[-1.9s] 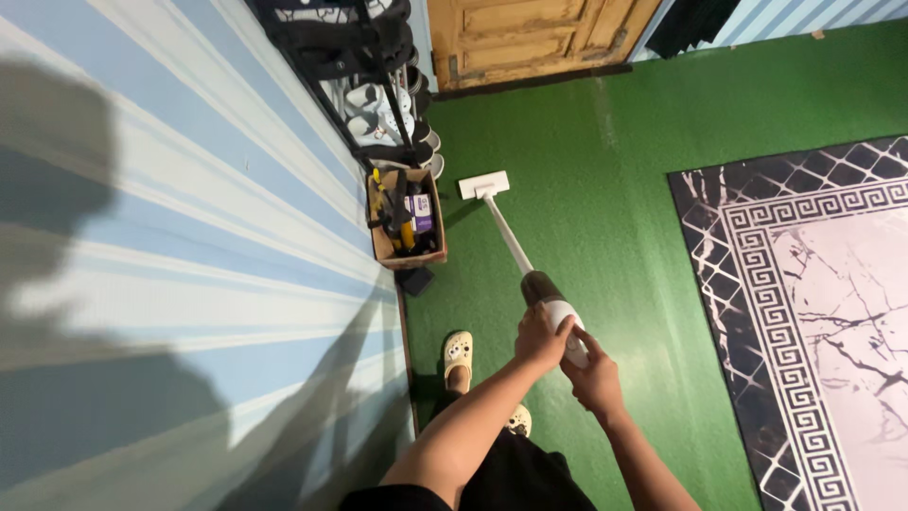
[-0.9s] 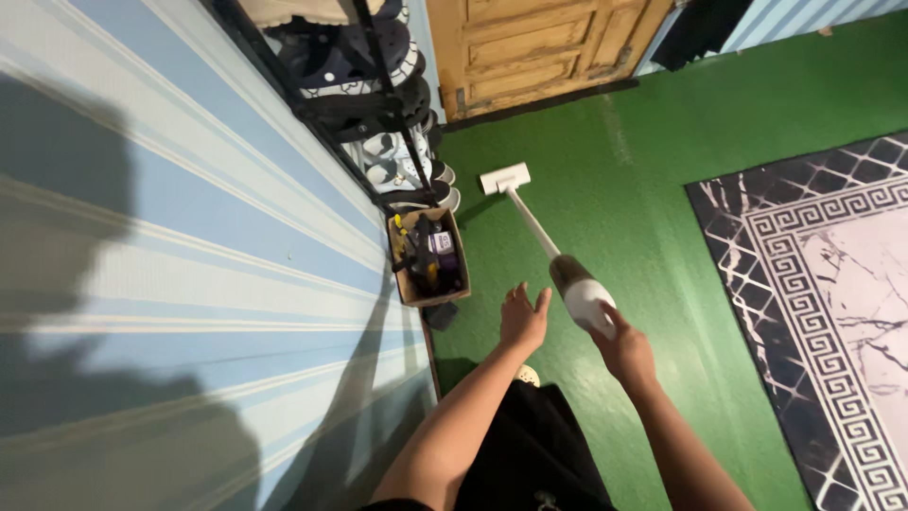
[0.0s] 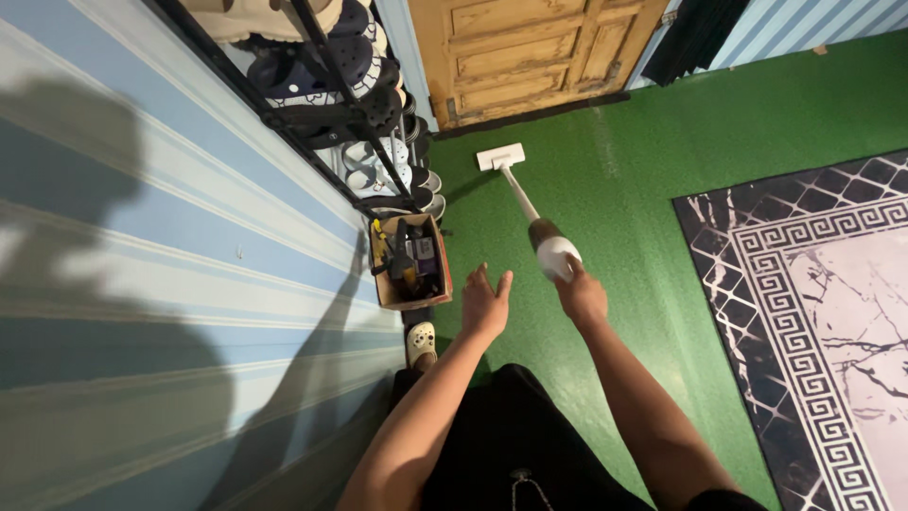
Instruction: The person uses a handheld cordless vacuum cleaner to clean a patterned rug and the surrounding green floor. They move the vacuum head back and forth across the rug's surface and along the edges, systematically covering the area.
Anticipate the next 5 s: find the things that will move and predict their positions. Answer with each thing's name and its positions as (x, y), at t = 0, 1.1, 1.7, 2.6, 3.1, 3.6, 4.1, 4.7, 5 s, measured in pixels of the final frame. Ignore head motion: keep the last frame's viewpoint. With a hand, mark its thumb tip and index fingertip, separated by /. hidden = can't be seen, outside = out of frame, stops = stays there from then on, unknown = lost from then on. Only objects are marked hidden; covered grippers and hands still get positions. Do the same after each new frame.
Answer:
white cordless stick vacuum: (541, 230) (560, 192) (611, 236) (683, 245) (706, 255) (697, 148) (771, 260) (765, 207) (756, 141)
left hand: (510, 275)/(483, 264) (553, 261)/(540, 262) (627, 269)/(611, 264) (680, 286)/(656, 283) (713, 304)/(690, 307) (720, 258)/(704, 262) (786, 298)/(761, 302) (766, 295)/(747, 297) (759, 272)/(740, 275)
right hand: (554, 278)/(569, 255) (566, 247)/(581, 226) (614, 301)/(633, 278) (702, 309)/(717, 285) (715, 314)/(733, 292) (708, 195)/(720, 170) (804, 326)/(821, 289) (792, 274)/(805, 239) (778, 194)/(792, 168)

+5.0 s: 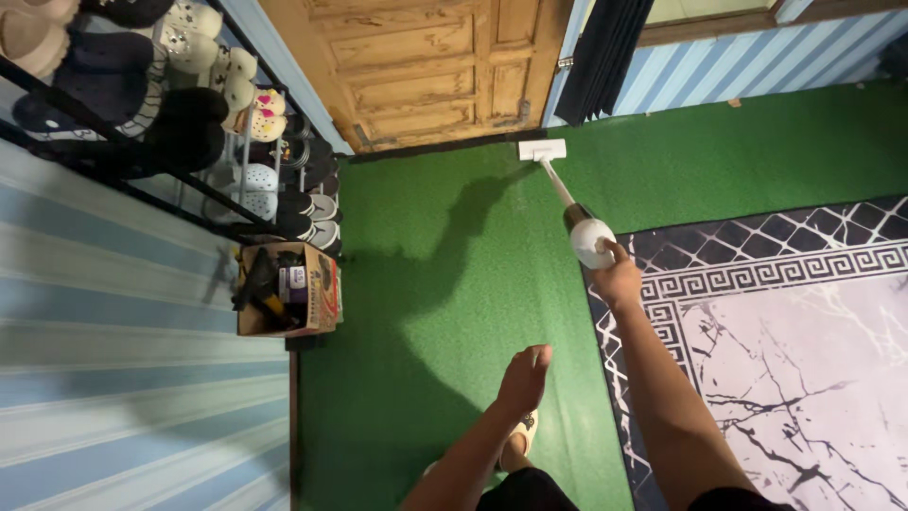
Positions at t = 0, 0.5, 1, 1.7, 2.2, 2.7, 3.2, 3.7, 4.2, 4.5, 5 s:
white cordless stick vacuum: (575, 214) (592, 324) (574, 417) (562, 431) (554, 469) (517, 363) (489, 450) (477, 372) (462, 391) (443, 506) (443, 417)
left hand: (548, 352)/(543, 349) (582, 413)/(575, 408) (567, 495)/(563, 484) outside/(554, 500) outside (495, 499)/(479, 474) (520, 493)/(496, 457) (477, 459)/(465, 438) outside/(441, 483) outside outside/(434, 502)
right hand: (591, 269)/(607, 243) (620, 404)/(636, 369) outside/(617, 472) outside/(588, 474) outside (530, 440)/(542, 396) outside/(516, 509) (485, 447)/(501, 408) (469, 470)/(486, 426) outside (456, 508)/(471, 459)

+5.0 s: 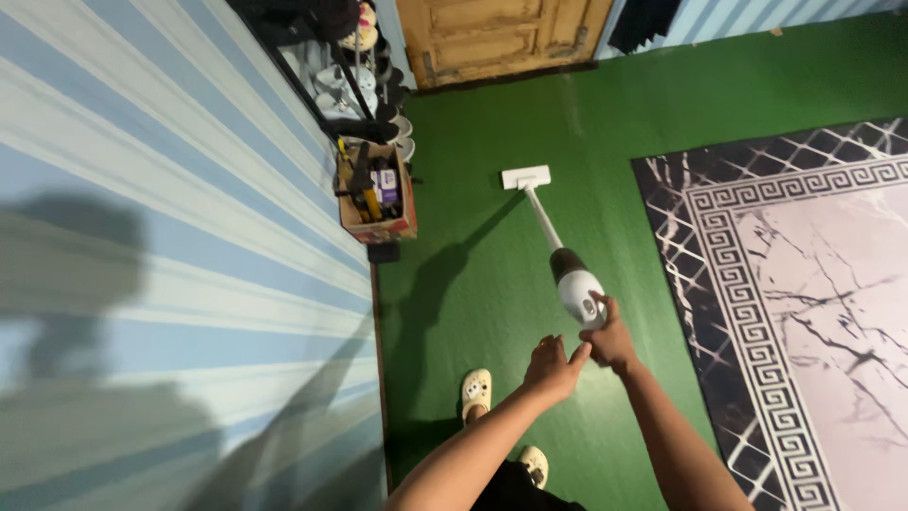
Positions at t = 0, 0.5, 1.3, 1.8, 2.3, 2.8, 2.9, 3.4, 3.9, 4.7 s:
white cordless stick vacuum: (565, 260) (526, 194) (529, 350) (512, 249) (491, 203) (482, 341) (483, 374) (482, 330) (451, 219) (460, 379)
left hand: (589, 345)/(559, 337) (530, 305)/(507, 301) (599, 420)/(555, 385) (538, 329)/(505, 313) (507, 318)/(476, 305) (528, 414)/(494, 386) (535, 443)/(498, 412) (519, 406)/(488, 383) (470, 326)/(443, 320) (509, 423)/(478, 397)
right hand: (585, 333)/(593, 294) (534, 257)/(546, 223) (551, 439)/(566, 396) (535, 324)/(543, 284) (504, 271)/(514, 232) (497, 422)/(512, 379) (498, 461)/(516, 414) (506, 408)/(515, 368) (472, 287)/(477, 246) (483, 470)/(494, 414)

